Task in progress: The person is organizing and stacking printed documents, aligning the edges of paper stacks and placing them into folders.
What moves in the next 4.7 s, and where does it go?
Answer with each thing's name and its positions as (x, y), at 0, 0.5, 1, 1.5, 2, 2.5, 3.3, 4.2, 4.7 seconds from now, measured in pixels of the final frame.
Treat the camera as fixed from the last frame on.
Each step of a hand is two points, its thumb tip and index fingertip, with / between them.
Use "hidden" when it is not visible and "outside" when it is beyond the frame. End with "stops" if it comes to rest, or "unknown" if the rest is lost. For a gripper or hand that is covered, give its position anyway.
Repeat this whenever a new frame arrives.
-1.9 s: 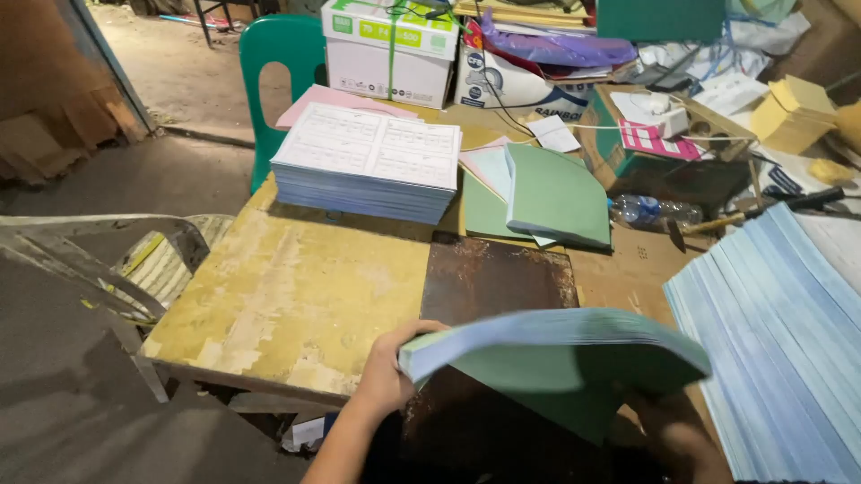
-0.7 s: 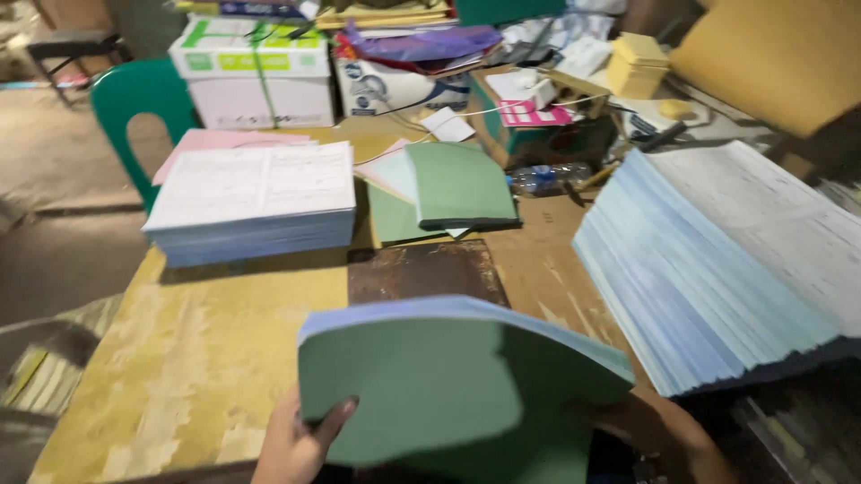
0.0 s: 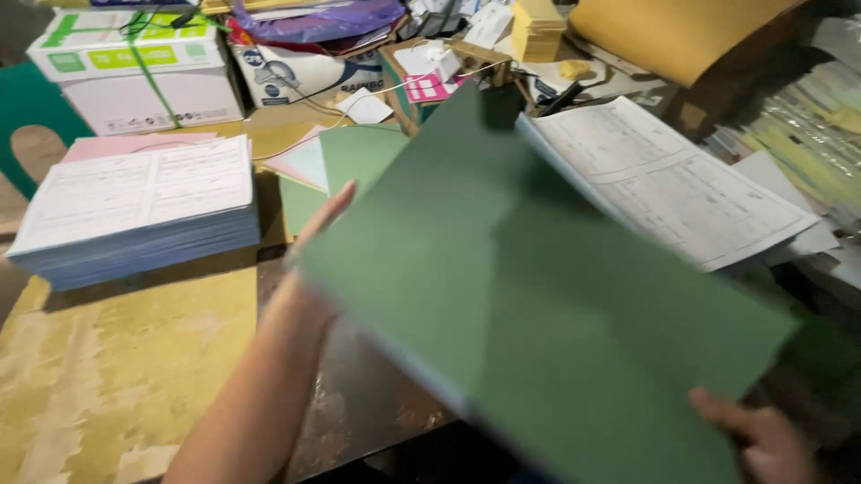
green cover sheet: (538, 302) (744, 87) (684, 169) (692, 157) (687, 162) (691, 159) (685, 169) (659, 164) (659, 164)
bundle of blue-edged printed forms: (531, 309) (710, 120) (656, 187) (661, 175) (645, 178) (650, 180) (646, 182) (613, 175) hidden
left hand: (352, 188)/(396, 205) (575, 210)/(613, 174) (562, 222)/(598, 191) (575, 208)/(596, 192) (575, 213)/(595, 192) (578, 221)/(596, 190) (561, 223)/(569, 194) (552, 221)/(565, 199) (636, 266)/(660, 224)
right hand: (714, 446)/(690, 401) (783, 243)/(842, 182) (784, 227)/(759, 224) (801, 211)/(754, 276) (799, 220)/(752, 249) (802, 225)/(761, 231) (791, 226)/(751, 226) outside/(848, 307) (734, 280)/(712, 254)

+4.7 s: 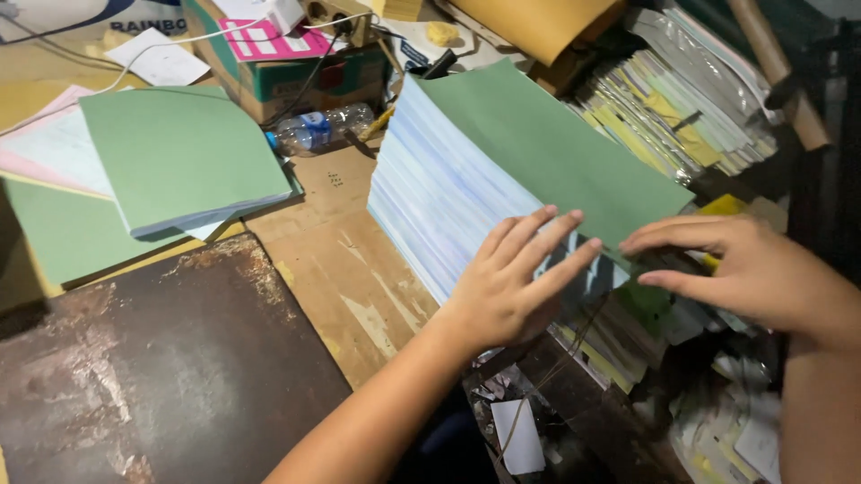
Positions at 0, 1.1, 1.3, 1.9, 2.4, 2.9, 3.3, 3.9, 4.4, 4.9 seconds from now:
green cover sheet: (554, 151) (554, 151) (554, 151) (554, 151) (554, 151) (554, 151) (560, 160) (562, 159) (567, 182) (235, 342)
left hand: (567, 286)/(595, 243) (530, 244)/(490, 179) (565, 247)/(501, 176) (576, 281)/(565, 219) (576, 310)/(622, 279) (569, 311)/(618, 278) (585, 314)/(611, 281) (578, 313)/(609, 283) (515, 281)/(505, 241) (194, 369)/(191, 363)
right hand: (645, 285)/(619, 257) (668, 136)/(600, 136) (692, 154)/(610, 132) (749, 149)/(677, 135) (627, 282)/(605, 256) (632, 288)/(608, 259) (633, 291)/(611, 261) (631, 269)/(609, 258) (608, 323)/(605, 351) outside

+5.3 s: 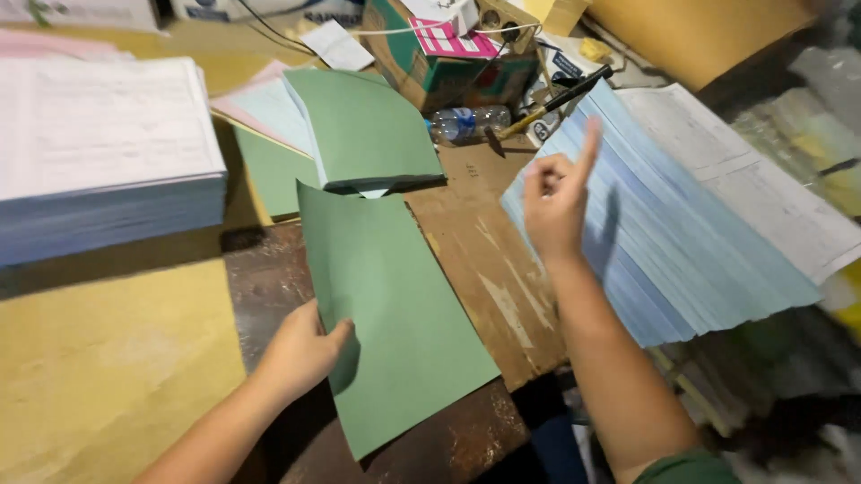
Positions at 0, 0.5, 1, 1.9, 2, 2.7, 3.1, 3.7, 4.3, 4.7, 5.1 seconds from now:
green cover sheet: (390, 316) (384, 301) (376, 290) (380, 295) stops
left hand: (349, 324)/(347, 311) (340, 312)/(353, 302) (342, 316)/(352, 307) (346, 316)/(357, 310) (346, 316)/(358, 310) (345, 315)/(360, 311) stops
right hand: (540, 170)/(596, 127) (538, 182)/(604, 146) (532, 178)/(596, 144) (527, 184)/(585, 145) (527, 184)/(585, 146) (528, 181)/(587, 146) (513, 184)/(571, 147) (510, 184)/(569, 149) (495, 193)/(550, 156) (499, 194)/(554, 160) (496, 196)/(546, 165)

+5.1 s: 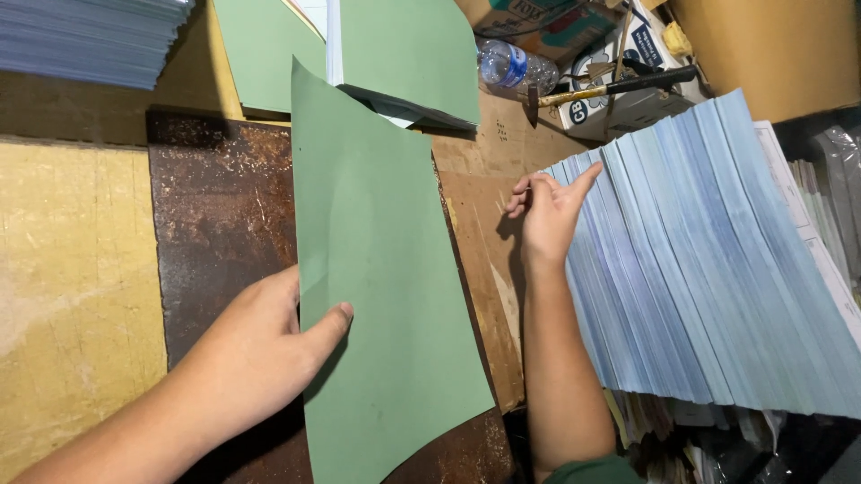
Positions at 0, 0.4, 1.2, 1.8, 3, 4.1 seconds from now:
green cover sheet: (383, 276) (383, 277) (382, 280) (382, 283) (383, 285) (389, 293)
left hand: (343, 307)/(364, 295) (342, 308)/(364, 300) (341, 312)/(358, 304) (341, 309)/(362, 293) (344, 311)/(364, 292) (335, 302)/(332, 250)
right hand: (536, 181)/(603, 165) (540, 180)/(606, 164) (526, 183)/(588, 167) (521, 182)/(575, 164) (505, 189)/(546, 173) (476, 189)/(487, 164)

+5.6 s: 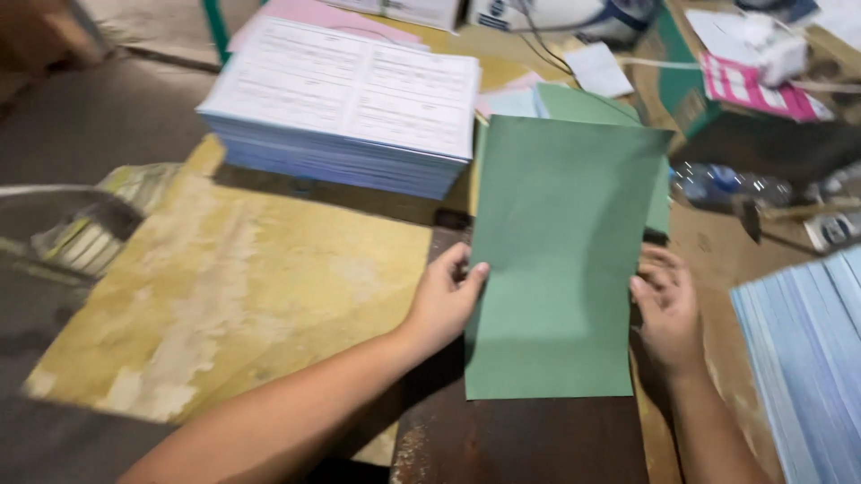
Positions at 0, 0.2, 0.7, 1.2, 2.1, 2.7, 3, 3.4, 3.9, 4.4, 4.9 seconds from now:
green cover sheet: (562, 258) (554, 245) (541, 206) (594, 31) (331, 75) (311, 76) (310, 80) (336, 75) (315, 74) stops
bundle of multicolored printed forms: (347, 91) (347, 91) (347, 91) (347, 91) (331, 90) (312, 92) (314, 94) (336, 91) (320, 91) stops
left hand: (484, 266)/(481, 272) (484, 260)/(482, 267) (491, 300)/(504, 253) (334, 176)/(310, 123) (359, 203)/(348, 149) (364, 209)/(343, 136) (363, 203)/(340, 132) (352, 211)/(336, 137) (351, 213)/(340, 142) (356, 210)/(340, 143) (358, 210)/(343, 143)
right hand: (638, 280)/(656, 255) (611, 302)/(623, 265) (583, 249)/(592, 250) outside (372, 139)/(370, 110) (359, 131)/(379, 126) (361, 143)/(363, 122) (374, 145)/(376, 114) (356, 147)/(365, 111) stops

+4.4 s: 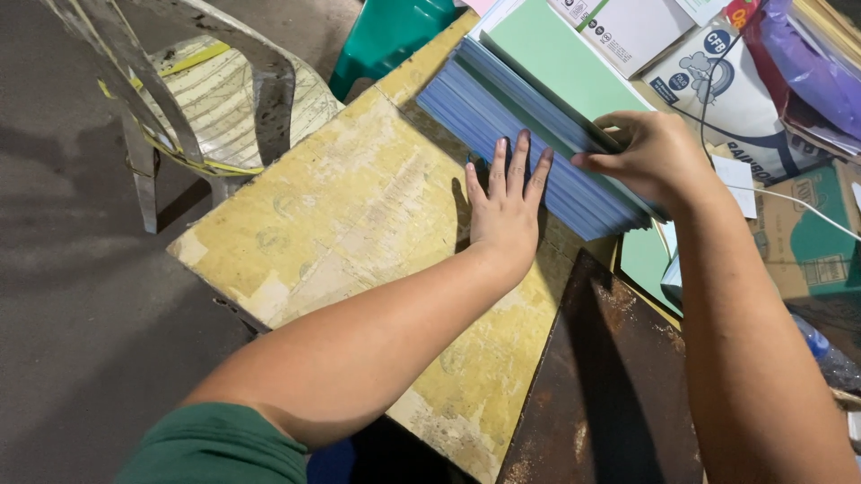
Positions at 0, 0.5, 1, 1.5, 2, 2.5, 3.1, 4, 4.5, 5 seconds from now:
green cover sheet: (574, 74) (573, 76) (576, 68) (593, 68) (591, 67) (581, 83) (580, 253) outside outside outside
bundle of multicolored printed forms: (562, 91) (560, 93) (563, 86) (581, 90) (580, 89) (568, 101) (748, 44) outside outside outside
left hand: (516, 218)/(548, 150) (519, 219)/(550, 151) (527, 215)/(552, 151) (518, 217)/(551, 147) (525, 214)/(555, 147) (547, 212)/(577, 153) (598, 169)/(564, 121) (528, 469)/(522, 417) outside/(563, 468) outside/(596, 418)
right hand: (572, 165)/(593, 131) (572, 165)/(591, 134) (585, 160)/(599, 151) (597, 136)/(612, 146) (592, 139)/(603, 142) (581, 161)/(587, 128) outside outside outside outside

